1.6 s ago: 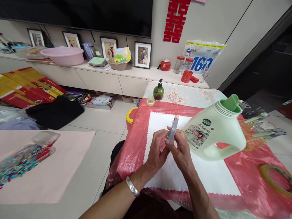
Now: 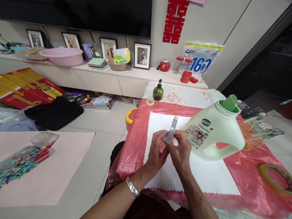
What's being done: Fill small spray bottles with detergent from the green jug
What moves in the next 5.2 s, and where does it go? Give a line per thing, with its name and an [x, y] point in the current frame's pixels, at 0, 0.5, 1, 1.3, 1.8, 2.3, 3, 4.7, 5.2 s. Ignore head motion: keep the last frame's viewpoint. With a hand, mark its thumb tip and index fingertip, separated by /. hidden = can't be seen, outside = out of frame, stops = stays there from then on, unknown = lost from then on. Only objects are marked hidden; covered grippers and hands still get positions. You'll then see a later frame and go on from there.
pink spray bottle with grey trigger head: [166, 139] [166, 139] [167, 140] [169, 144] [172, 152] [211, 176] [259, 157] [256, 160] [256, 160]
dark green round bottle: [158, 93] [158, 93] [158, 93] [158, 93] [158, 93] [158, 93] [158, 93] [158, 93] [161, 103]
black pump head with tube: [160, 83] [160, 83] [160, 83] [160, 83] [160, 83] [160, 83] [160, 83] [160, 83] [162, 93]
left hand: [170, 145]/[168, 133] [170, 145]/[168, 132] [172, 150]/[163, 132] [170, 159]/[162, 135] [177, 164]/[167, 141] [185, 177]/[186, 158] [163, 148]/[163, 140] unknown
right hand: [167, 137]/[170, 135] [168, 138]/[167, 134] [169, 138]/[169, 136] [175, 141]/[174, 136] [181, 156]/[180, 140] [202, 185]/[223, 162] [251, 153]/[269, 149] [243, 176]/[236, 173] unknown

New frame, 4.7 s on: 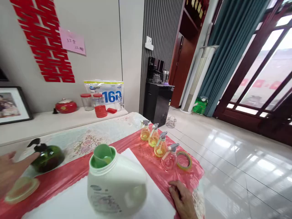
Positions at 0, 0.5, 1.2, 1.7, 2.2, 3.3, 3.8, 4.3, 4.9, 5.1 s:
dark green round bottle: [48, 159] [43, 183] outside outside outside outside outside outside outside outside
black pump head with tube: [38, 145] [34, 168] outside outside outside outside outside outside outside outside

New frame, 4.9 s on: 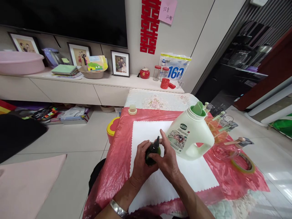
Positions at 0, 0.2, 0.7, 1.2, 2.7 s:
black pump head with tube: [155, 147] [154, 146] [153, 148] [154, 148] [139, 134]
left hand: [157, 157]/[151, 143] [158, 158]/[151, 143] [159, 158]/[151, 144] [158, 160]/[152, 144] [162, 164]/[151, 144]
right hand: [153, 154]/[160, 130] [156, 154]/[157, 131] [157, 154]/[158, 132] [155, 153]/[154, 133] [161, 132]/[156, 126]

